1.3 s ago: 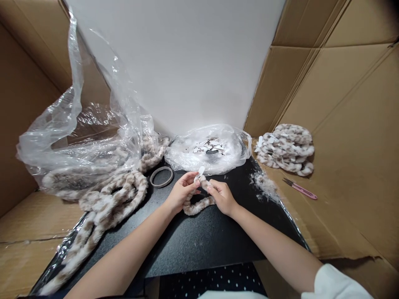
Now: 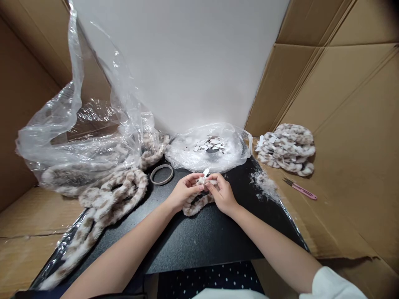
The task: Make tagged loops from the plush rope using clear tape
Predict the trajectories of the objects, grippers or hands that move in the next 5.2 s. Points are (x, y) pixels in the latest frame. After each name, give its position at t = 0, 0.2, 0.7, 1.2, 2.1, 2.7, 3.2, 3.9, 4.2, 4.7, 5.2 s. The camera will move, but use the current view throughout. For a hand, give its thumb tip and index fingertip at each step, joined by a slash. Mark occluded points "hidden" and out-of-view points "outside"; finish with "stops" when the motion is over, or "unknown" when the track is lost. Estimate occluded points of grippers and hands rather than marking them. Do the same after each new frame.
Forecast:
spotted plush loop with white tag: (199, 198) (199, 193) (200, 196) (204, 200) (209, 200) stops
thin roll of tape: (161, 174) (161, 174) (161, 174) (161, 174) (189, 172) (201, 174) (201, 175) (200, 175) (199, 174) (186, 167) (192, 167)
left hand: (205, 187)/(204, 176) (200, 180)/(197, 170) (203, 181)/(203, 175) (195, 178)/(192, 188) (190, 175)/(187, 178) (203, 188)/(208, 189) (202, 188)/(206, 188) (201, 188)/(205, 186) (193, 183)/(193, 184) (186, 175)/(185, 179) (192, 182)/(194, 183)
right hand: (206, 183)/(207, 181) (209, 181)/(209, 180) (208, 178)/(209, 180) (205, 184)/(208, 186) (209, 181)/(210, 178) (208, 182)/(210, 180) (210, 180)/(211, 184) (208, 181)/(211, 186) (210, 180)/(214, 186) (212, 187)/(217, 192) (219, 187)/(224, 195)

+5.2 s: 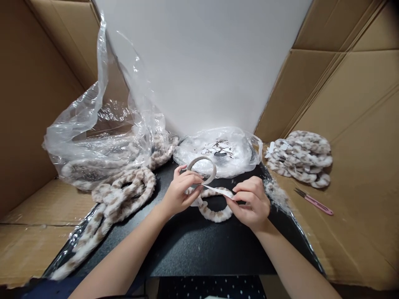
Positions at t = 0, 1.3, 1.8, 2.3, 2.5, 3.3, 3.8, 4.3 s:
thin roll of tape: (201, 171) (206, 189) (208, 196) (208, 190) (175, 176) (179, 178) (209, 196) (208, 188)
left hand: (200, 185)/(202, 187) (206, 195)/(198, 195) (202, 188)/(194, 188) (205, 184)/(205, 187) (187, 170)/(185, 176) (188, 173)/(182, 183) (203, 180)/(198, 193) (198, 174)/(192, 190)
right hand: (228, 193)/(233, 202) (221, 182)/(224, 188) (217, 188)/(215, 189) (219, 187)/(216, 192) (218, 185)/(214, 179) (214, 191)/(212, 183) (221, 183)/(218, 195) (222, 177)/(217, 188)

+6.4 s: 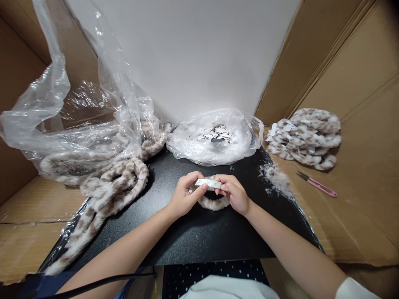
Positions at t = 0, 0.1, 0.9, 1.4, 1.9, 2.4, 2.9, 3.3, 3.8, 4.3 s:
thin roll of tape: (208, 184) (207, 185) (215, 179) (198, 169) (210, 179) (212, 177) (208, 179) (206, 170) (207, 178) (212, 184)
left hand: (208, 184)/(203, 190) (209, 185)/(201, 192) (207, 190)/(206, 172) (205, 182)/(207, 187) (214, 203)/(208, 206) (208, 190)/(213, 195) (210, 197)/(217, 192) (207, 184)/(210, 192) (205, 185)/(203, 196) (204, 184)/(201, 196)
right hand: (219, 188)/(218, 195) (218, 188)/(218, 197) (210, 196)/(213, 201) (225, 179)/(225, 165) (216, 186)/(214, 164) (219, 185)/(218, 164) (205, 195)/(215, 166) (218, 180)/(223, 159) (216, 180)/(214, 170) (219, 183)/(216, 186)

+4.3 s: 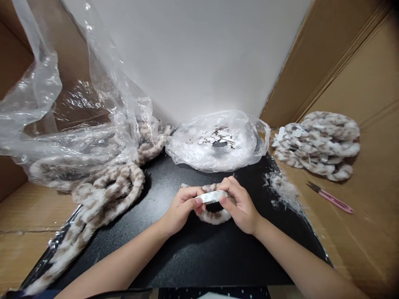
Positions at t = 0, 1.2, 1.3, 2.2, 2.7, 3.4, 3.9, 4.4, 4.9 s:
thin roll of tape: (212, 198) (214, 183) (214, 183) (209, 182) (207, 186) (201, 176) (201, 177) (204, 189) (202, 181)
left hand: (203, 198)/(199, 210) (215, 207)/(210, 193) (213, 202)/(214, 197) (207, 198)/(206, 206) (208, 200)/(204, 208) (202, 190)/(204, 194) (203, 192)/(208, 192) (205, 193)/(209, 196) (204, 192)/(212, 180)
right hand: (220, 198)/(216, 199) (215, 201)/(216, 201) (214, 198)/(215, 197) (220, 189)/(227, 188) (222, 186)/(228, 186) (216, 204)/(230, 188) (221, 202)/(231, 197) (223, 207)/(228, 217) (228, 206)/(236, 223)

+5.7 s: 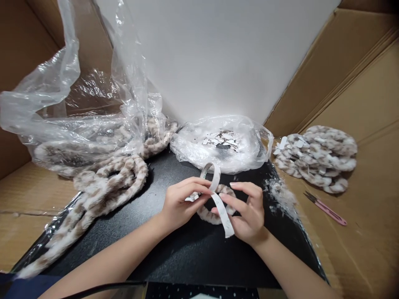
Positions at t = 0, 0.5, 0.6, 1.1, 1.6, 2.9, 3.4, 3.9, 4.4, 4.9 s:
thin roll of tape: (210, 179) (218, 183) (219, 184) (217, 189) (213, 182) (219, 181) (219, 182) (216, 198) (222, 209) (221, 207)
left hand: (209, 193)/(212, 194) (211, 197)/(215, 194) (211, 198)/(216, 195) (215, 201)/(215, 193) (212, 198)/(213, 194) (210, 197)/(218, 200) (209, 195)/(219, 199) (211, 203)/(216, 192) (217, 219)/(214, 210) (219, 218)/(210, 213)
right hand: (222, 203)/(221, 198) (223, 208)/(214, 211) (224, 208)/(216, 211) (232, 195)/(232, 196) (229, 203)/(228, 204) (239, 184)/(237, 184) (238, 185)/(244, 179) (227, 207)/(231, 200) (227, 212)/(237, 197) (225, 211)/(235, 195)

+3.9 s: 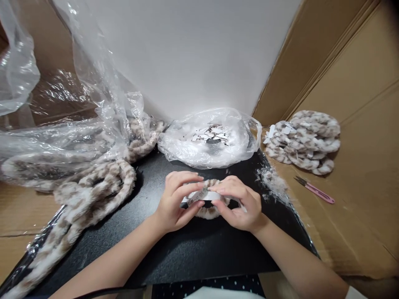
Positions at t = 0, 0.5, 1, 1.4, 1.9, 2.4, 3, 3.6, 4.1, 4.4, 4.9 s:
thin roll of tape: (204, 195) (211, 206) (210, 204) (211, 203) (210, 203) (211, 201) (211, 203) (206, 192) (206, 194) (213, 196) (215, 192)
left hand: (201, 200)/(203, 189) (207, 216)/(204, 208) (210, 214)/(200, 211) (209, 212)/(204, 204) (208, 213)/(204, 207) (205, 209)/(202, 202) (206, 198)/(200, 194) (193, 181)/(197, 183) (200, 187)/(202, 188) (203, 193)/(201, 192) (185, 180)/(196, 173)
right hand: (216, 202)/(218, 195) (215, 208)/(224, 192) (214, 207)/(222, 190) (214, 206)/(224, 188) (212, 207)/(221, 189) (213, 204)/(223, 187) (211, 210)/(222, 186) (221, 181)/(233, 204) (219, 188)/(234, 204) (226, 190)/(238, 204) (230, 189)/(241, 201)

